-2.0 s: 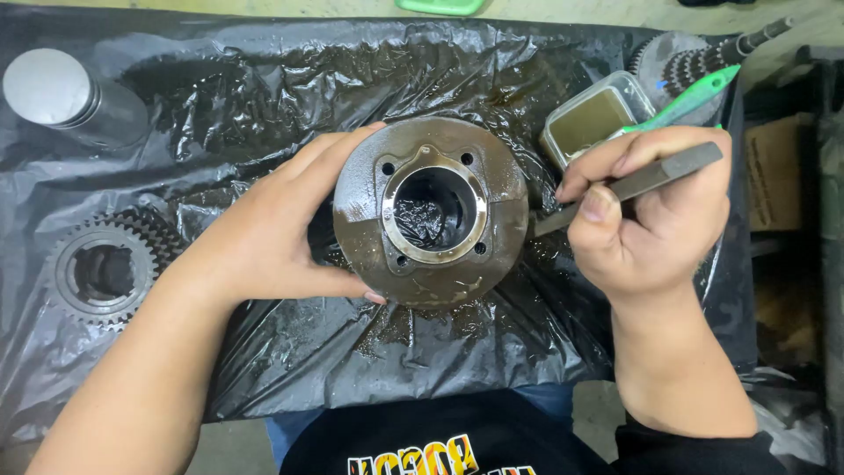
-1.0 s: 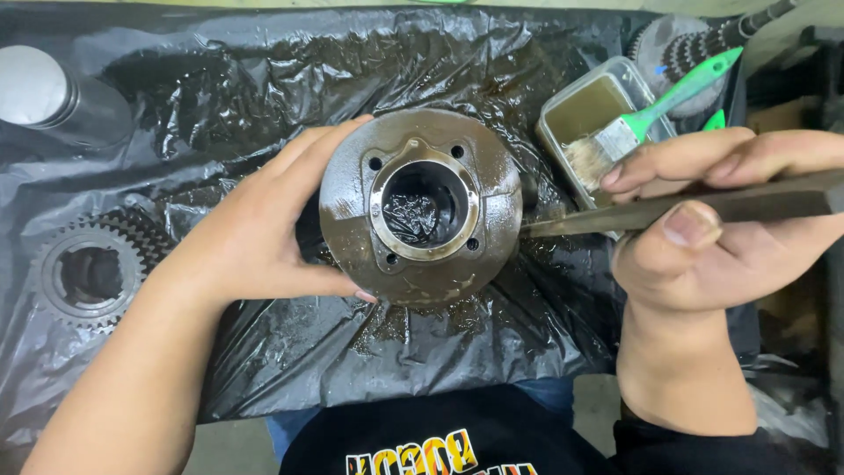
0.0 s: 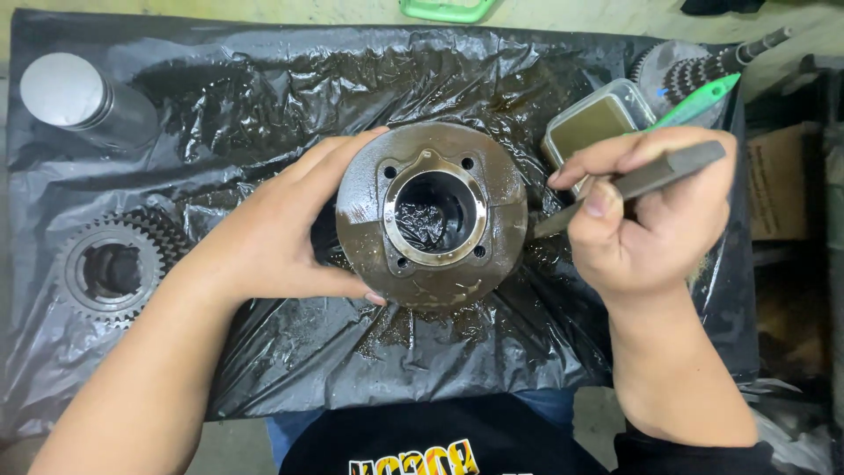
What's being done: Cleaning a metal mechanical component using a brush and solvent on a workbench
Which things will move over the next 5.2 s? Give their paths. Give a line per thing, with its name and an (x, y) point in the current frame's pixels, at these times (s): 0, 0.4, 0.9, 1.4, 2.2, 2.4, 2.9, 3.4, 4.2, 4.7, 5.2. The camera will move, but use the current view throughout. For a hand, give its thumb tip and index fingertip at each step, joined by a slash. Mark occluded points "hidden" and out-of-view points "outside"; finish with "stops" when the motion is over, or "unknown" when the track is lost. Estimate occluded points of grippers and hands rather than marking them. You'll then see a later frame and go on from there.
wooden-handled wire brush: (629, 186) (620, 186) (643, 192) (672, 219) (665, 218) (623, 193) (644, 208) (664, 225) (665, 177) (645, 168) (608, 165)
right hand: (594, 184)/(634, 158) (587, 179)/(620, 160) (610, 193)/(665, 161) (701, 216)/(727, 174) (708, 207)/(732, 168) (590, 192)/(632, 165) (602, 227)/(664, 175) (702, 235)/(723, 199) (675, 160)/(707, 130) (631, 156)/(667, 127) (577, 160)/(609, 140)

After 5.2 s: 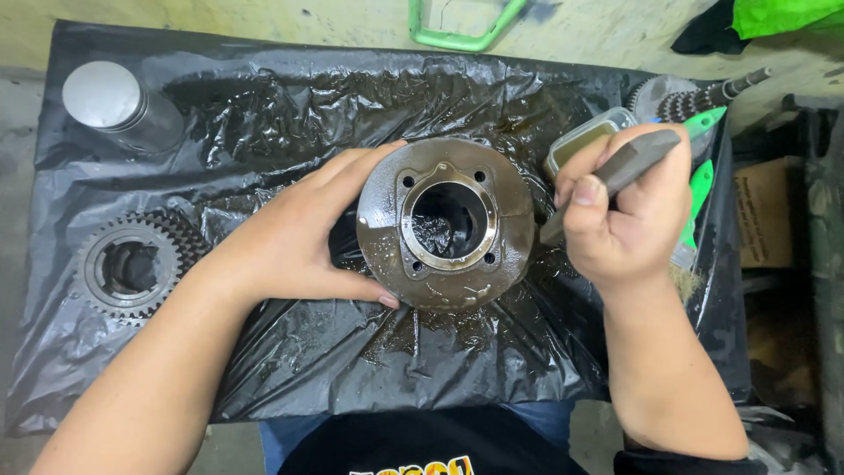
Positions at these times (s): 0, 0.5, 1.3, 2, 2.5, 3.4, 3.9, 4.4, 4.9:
wooden-handled wire brush: (609, 181) (637, 189) (612, 173) (577, 169) (618, 160) (665, 157) (605, 164) (582, 171) (621, 183)
right hand: (582, 175)/(610, 159) (628, 179)/(651, 156) (620, 152)/(630, 134) (607, 132)/(585, 117) (680, 124)/(654, 118) (739, 145)/(705, 102) (697, 131)/(616, 125) (609, 152)/(583, 139) (660, 190)/(636, 158)

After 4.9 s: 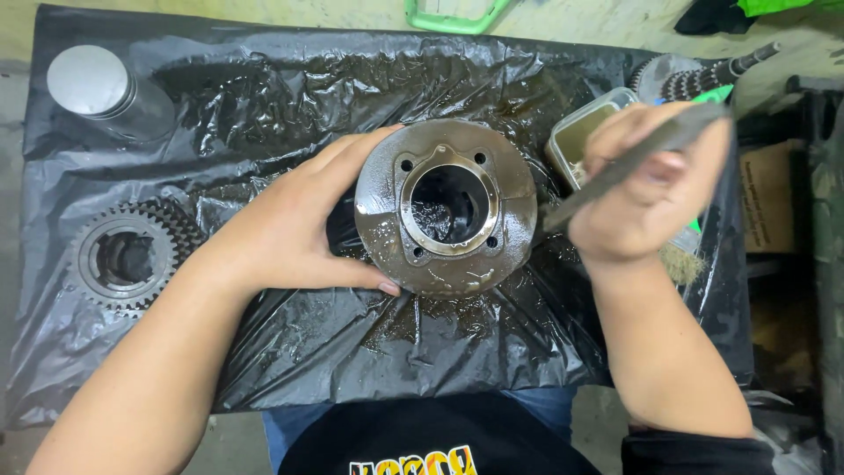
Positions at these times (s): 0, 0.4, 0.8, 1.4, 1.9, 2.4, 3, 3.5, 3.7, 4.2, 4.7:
wooden-handled wire brush: (626, 162) (643, 160) (639, 181) (676, 180) (590, 147) (583, 150) (596, 140) (545, 190) (573, 151) (665, 147) (559, 146)
right hand: (669, 168)/(642, 136) (699, 169)/(670, 118) (685, 200)/(654, 155) (764, 184)/(715, 141) (631, 153)/(611, 107) (614, 124)/(591, 110) (650, 89)/(625, 73) (562, 124)/(547, 133) (604, 106)/(583, 99) (777, 109)/(717, 107) (591, 88)/(566, 104)

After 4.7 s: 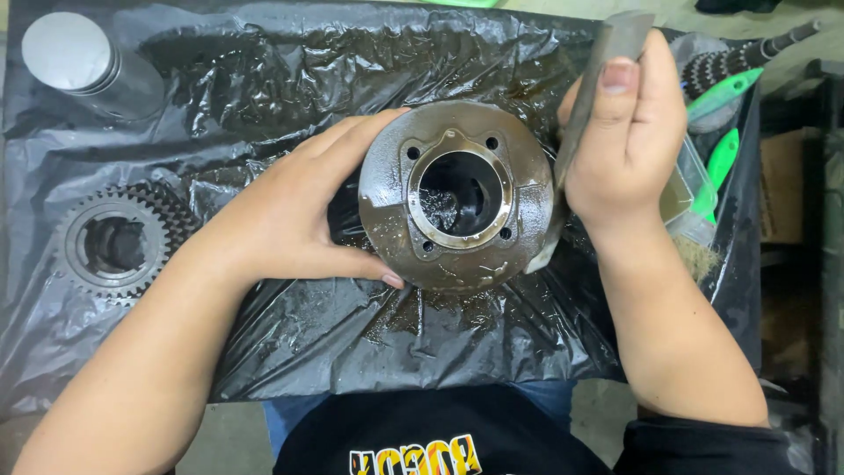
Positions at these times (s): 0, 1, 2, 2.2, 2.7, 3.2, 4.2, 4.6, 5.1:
wooden-handled wire brush: (580, 129) (619, 110) (714, 95) (719, 101) (744, 107) (744, 137) (613, 142) (618, 143) (760, 138)
right hand: (622, 64)/(589, 83) (683, 43)/(650, 56) (830, 85)/(721, 63) outside/(730, 68) outside/(770, 60) outside (700, 25)/(654, 24) (688, 34)/(644, 23) outside

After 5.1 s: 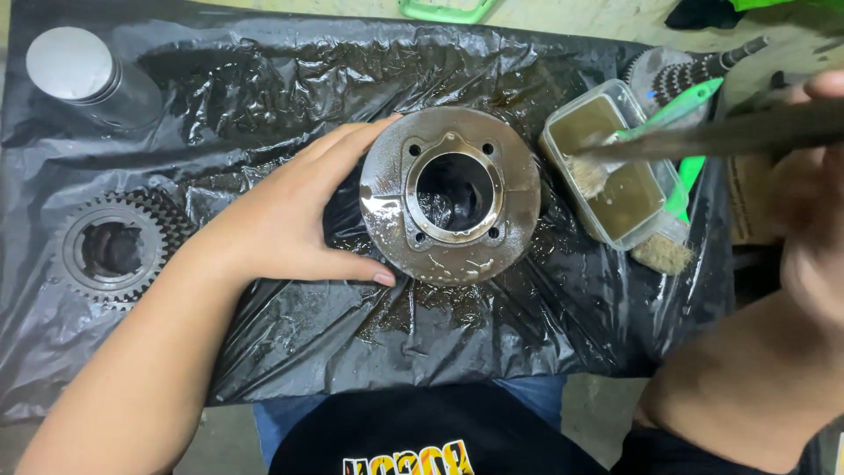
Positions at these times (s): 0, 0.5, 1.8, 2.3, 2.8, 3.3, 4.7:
wooden-handled wire brush: (719, 137) (565, 263) (520, 305) (516, 298) (529, 283) (516, 307) (519, 292)
right hand: outside/(804, 88) (518, 388)/(529, 334) (439, 423)/(478, 419) (433, 397)/(474, 406) (446, 393)/(491, 397) (436, 406)/(473, 410) (427, 393)/(470, 401)

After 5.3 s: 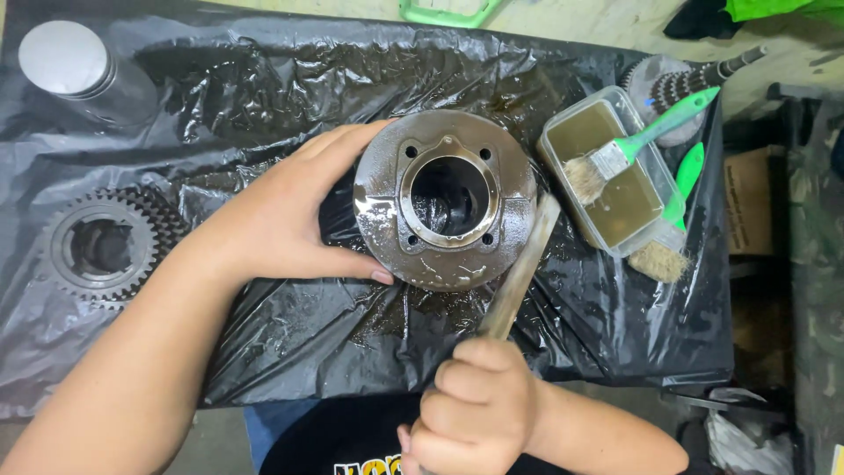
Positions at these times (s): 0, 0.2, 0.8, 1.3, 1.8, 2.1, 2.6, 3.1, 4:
wooden-handled wire brush: (496, 327) (529, 268) (526, 308) (519, 285) (496, 343) (507, 318) (499, 329) (531, 268) (524, 319)
right hand: (401, 432)/(448, 433) (446, 363)/(485, 370) (453, 420)/(492, 420) (428, 380)/(466, 387) (403, 442)/(452, 444) (411, 431)/(456, 433) (395, 439)/(449, 436) (447, 359)/(487, 367) (439, 440)/(499, 436)

